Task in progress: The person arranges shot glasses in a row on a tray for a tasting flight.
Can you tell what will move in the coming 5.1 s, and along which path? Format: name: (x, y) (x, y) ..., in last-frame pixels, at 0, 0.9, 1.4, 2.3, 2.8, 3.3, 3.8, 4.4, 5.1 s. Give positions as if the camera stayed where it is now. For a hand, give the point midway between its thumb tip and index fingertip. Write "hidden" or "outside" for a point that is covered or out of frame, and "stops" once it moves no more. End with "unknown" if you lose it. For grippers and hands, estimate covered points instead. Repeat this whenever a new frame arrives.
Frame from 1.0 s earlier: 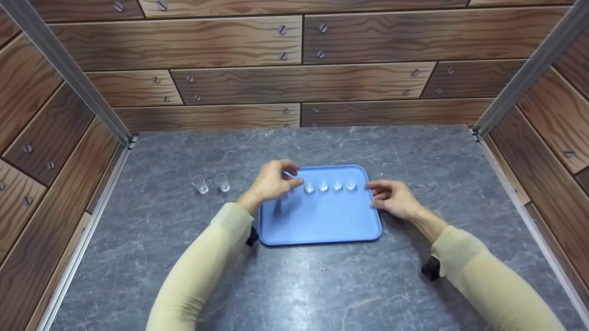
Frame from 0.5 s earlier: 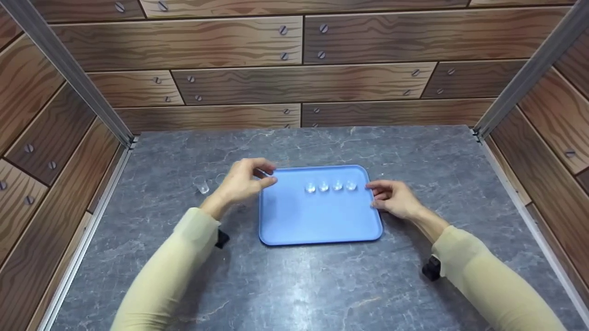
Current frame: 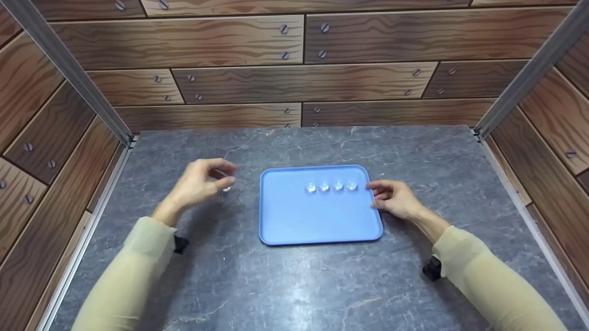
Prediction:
clear shot glass: (201, 184) (201, 184) (201, 184) (199, 182) (217, 174) (255, 179) (287, 184) (295, 185) (295, 184)
left hand: (246, 180) (212, 184) (213, 185) (211, 182) (230, 174) (270, 178) (301, 185) (308, 186) (308, 185)

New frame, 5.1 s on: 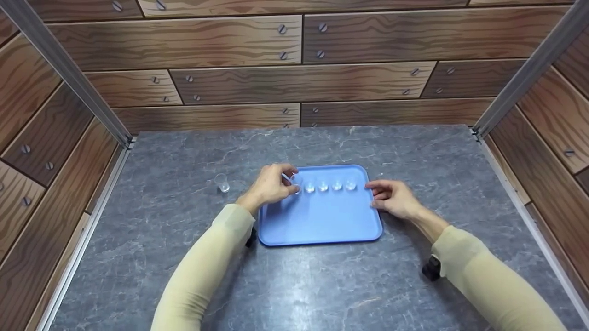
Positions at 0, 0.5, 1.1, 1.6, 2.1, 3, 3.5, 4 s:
clear shot glass: (223, 183) (223, 183) (223, 183) (223, 183) (222, 183) (223, 183) (240, 180) (265, 182)
left hand: (307, 185) (290, 179) (247, 171) (230, 178) (232, 183) (235, 184) (251, 180) (276, 182)

